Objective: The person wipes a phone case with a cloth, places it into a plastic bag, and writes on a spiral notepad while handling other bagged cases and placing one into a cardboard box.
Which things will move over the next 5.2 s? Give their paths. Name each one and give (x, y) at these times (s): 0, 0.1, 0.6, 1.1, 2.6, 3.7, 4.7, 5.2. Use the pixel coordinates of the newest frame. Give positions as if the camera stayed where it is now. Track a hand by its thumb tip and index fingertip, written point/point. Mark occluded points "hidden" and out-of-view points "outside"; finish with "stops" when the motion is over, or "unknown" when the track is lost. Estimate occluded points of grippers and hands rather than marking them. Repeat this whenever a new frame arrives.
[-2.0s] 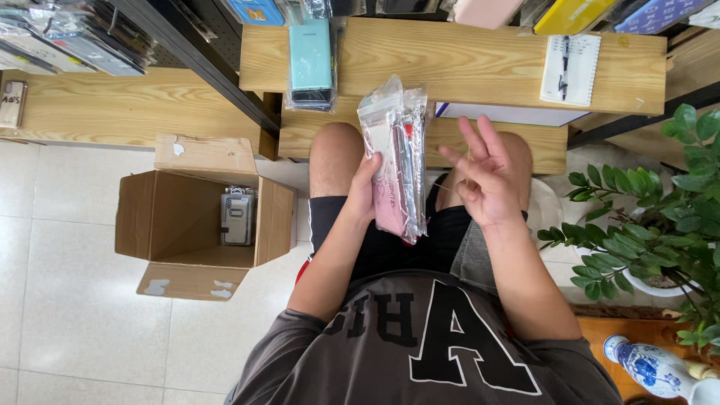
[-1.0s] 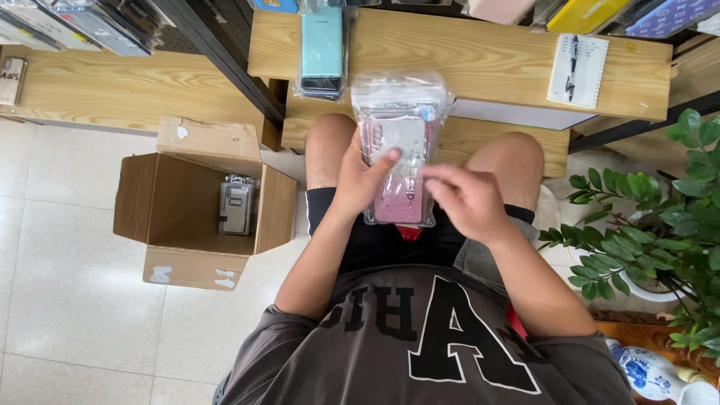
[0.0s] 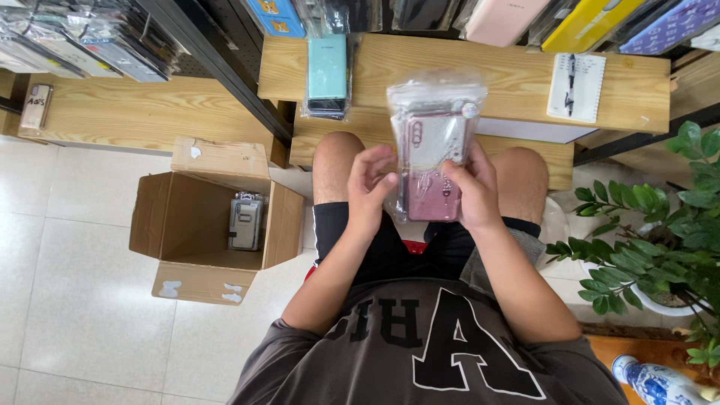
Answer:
bundle of bagged phone cases with pink glitter case: (433, 152) (415, 162) (405, 162) (402, 169) (429, 150) (420, 74) (417, 83) (417, 83)
white spiral notepad: (576, 87) (576, 87) (576, 87) (576, 87) (576, 87) (567, 113) (434, 168) (434, 176)
black and clear ballpoint pen: (570, 84) (570, 84) (570, 84) (570, 84) (570, 84) (566, 111) (487, 217) (500, 193)
yellow rubber band: (431, 171) (415, 181) (407, 194) (410, 196) hidden hidden hidden hidden
left hand: (399, 179)/(384, 153) (417, 188)/(396, 142) (399, 179)/(374, 136) (400, 184)/(372, 140) (423, 168)/(400, 137) (426, 131)/(412, 65) (393, 163)/(462, 137) (394, 165)/(461, 141)
right hand: (443, 167)/(451, 140) (422, 180)/(433, 143) (394, 210)/(441, 162) (396, 217)/(430, 159) (477, 190)/(478, 163) (571, 133)/(563, 127) (494, 229)/(510, 251) (558, 226)/(535, 229)

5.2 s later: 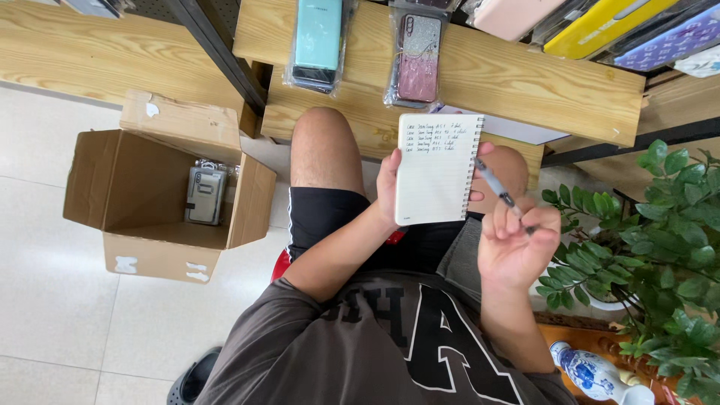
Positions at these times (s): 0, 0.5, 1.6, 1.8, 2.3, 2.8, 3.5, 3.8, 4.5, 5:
white spiral notepad: (436, 169) (444, 179) (437, 165) (434, 164) (462, 190) (468, 205) (481, 217) stops
black and clear ballpoint pen: (503, 195) (505, 230) (592, 227) (561, 220) (559, 247) (531, 245) (525, 265) (524, 268) (520, 267) (518, 263)
left hand: (393, 152)/(466, 135) (397, 167)/(471, 143) (387, 161)/(450, 129) (393, 155)/(446, 128) (412, 180)/(504, 172) (413, 179)/(470, 190) (423, 195)/(465, 223) (421, 189)/(476, 221) (409, 190)/(470, 215) (410, 187)/(473, 212)
right hand: (556, 234)/(528, 234) (532, 230)/(515, 221) (549, 226)/(537, 214) (579, 231)/(534, 220) (581, 241)/(514, 256) (483, 227)/(486, 221) (461, 234)/(469, 233) (461, 233)/(468, 237) stops

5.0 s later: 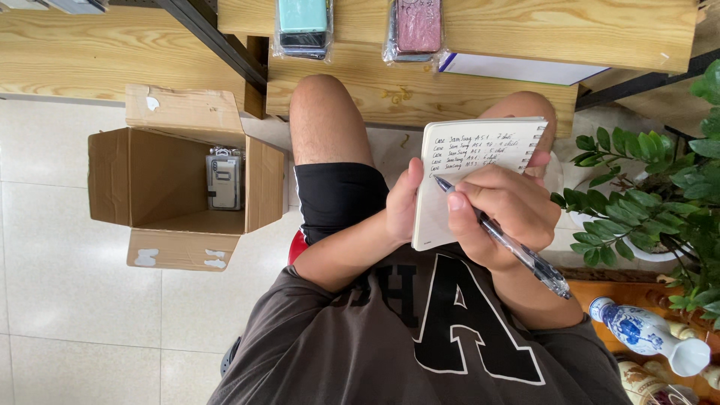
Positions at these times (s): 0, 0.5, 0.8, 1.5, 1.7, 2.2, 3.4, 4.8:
white spiral notepad: (475, 181) (473, 181) (472, 181) (462, 177) (464, 174) (458, 173) (453, 175) (453, 179)
black and clear ballpoint pen: (502, 236) (501, 236) (502, 234) (509, 230) (530, 214) (522, 220) (494, 224) (497, 232)
left hand: (405, 154)/(476, 175) (407, 154)/(478, 166) (406, 150)/(478, 160) (399, 146)/(473, 149) (405, 142)/(475, 147) (399, 144)/(466, 146) (393, 140)/(491, 140) (394, 151)/(461, 144)
right hand: (456, 195)/(462, 204) (455, 192)/(463, 207) (457, 188)/(465, 208) (463, 182)/(470, 201) (474, 173)/(483, 189) (466, 187)/(475, 191) (446, 184)/(451, 191) (453, 185)/(462, 203)

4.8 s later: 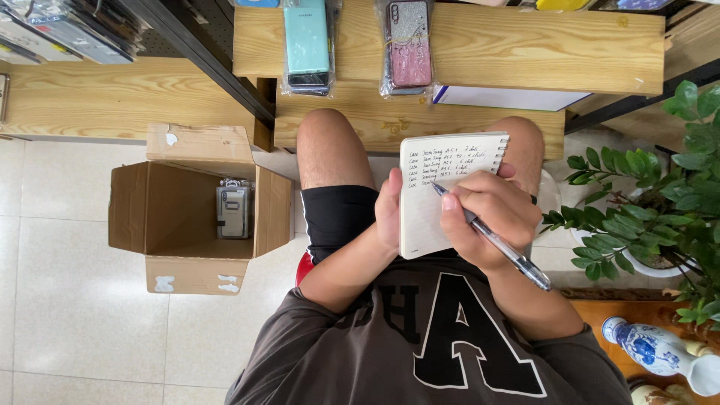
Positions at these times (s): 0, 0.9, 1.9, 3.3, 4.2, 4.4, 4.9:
black and clear ballpoint pen: (491, 236) (495, 239) (519, 244) (511, 241) (511, 245) (512, 244) (520, 249)
right hand: (447, 194)/(457, 212) (450, 195)/(461, 214) (470, 203)/(483, 225) (466, 201)/(472, 214) (465, 202)/(474, 218) (470, 200)/(478, 220) (479, 205)/(487, 226)

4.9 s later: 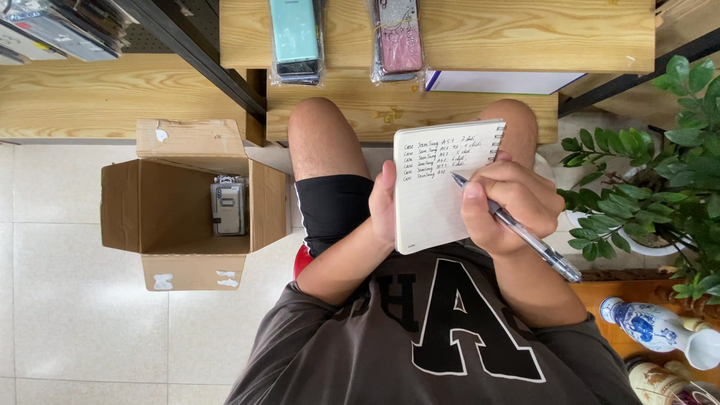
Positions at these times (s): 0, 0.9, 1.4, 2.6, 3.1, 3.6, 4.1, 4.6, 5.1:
bundle of bagged phone cases with pink glitter case: (398, 35) (398, 35) (398, 35) (398, 35) (398, 35) (390, 16) (404, 25) (414, 25) (411, 31)
white spiral notepad: (446, 185) (478, 190) (456, 181) (441, 182) (293, 119) (289, 125) (305, 125) (335, 129) (361, 140)
black and clear ballpoint pen: (515, 226) (575, 209) (547, 207) (535, 219) (429, 93) (435, 46) (465, 55) (436, 76) (515, 142)
yellow rubber band: (398, 28) (398, 28) (398, 28) (398, 28) (398, 28) outside (379, 12) (413, 23) (407, 22)
left hand: (390, 159)/(450, 148) (431, 166)/(498, 164) (410, 158)/(463, 149) (389, 157)/(460, 136) (231, 131)/(292, 67) (233, 138)/(286, 76) (251, 131)/(310, 74) (271, 121)/(356, 79) (299, 134)/(385, 89)
right hand: (472, 184)/(482, 206) (529, 178)/(534, 198) (496, 177)/(501, 188) (481, 184)/(489, 196) (414, 100)/(421, 71) (423, 55)/(421, 24) (437, 61)/(451, 29) (428, 83)/(427, 58) (460, 124)/(449, 116)

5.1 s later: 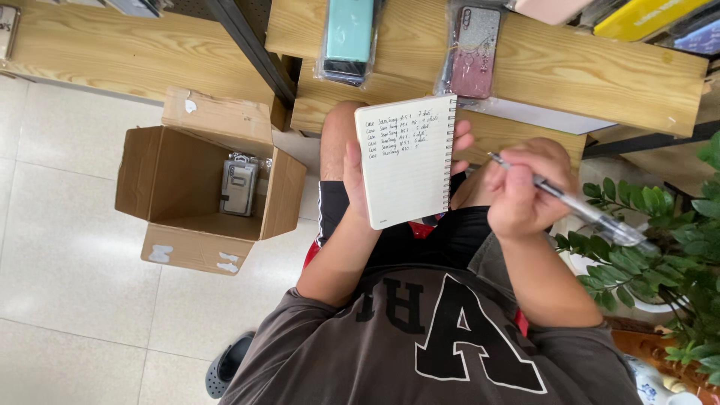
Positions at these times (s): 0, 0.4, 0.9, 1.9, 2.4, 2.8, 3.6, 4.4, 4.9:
white spiral notepad: (406, 161) (424, 189) (432, 197) (437, 199) (437, 199) (436, 199) (435, 185) (457, 165) (576, 89)
black and clear ballpoint pen: (568, 200) (509, 232) (510, 242) (518, 243) (522, 243) (522, 243) (540, 226) (516, 201) (599, 118)
left hand: (348, 144)/(439, 114) (360, 175)/(462, 132) (369, 184)/(468, 139) (377, 193)/(474, 142) (381, 183)/(471, 139) (375, 182)/(468, 142) (381, 164)/(467, 130) (434, 146)/(472, 145) (508, 250)/(504, 230)
right hand: (515, 170)/(503, 158) (462, 201)/(471, 204) (466, 205)/(472, 211) (476, 199)/(486, 219) (486, 201)/(493, 220) (486, 205)/(487, 217) (541, 212)/(542, 170) (483, 190)/(482, 192) (593, 100)/(592, 107)

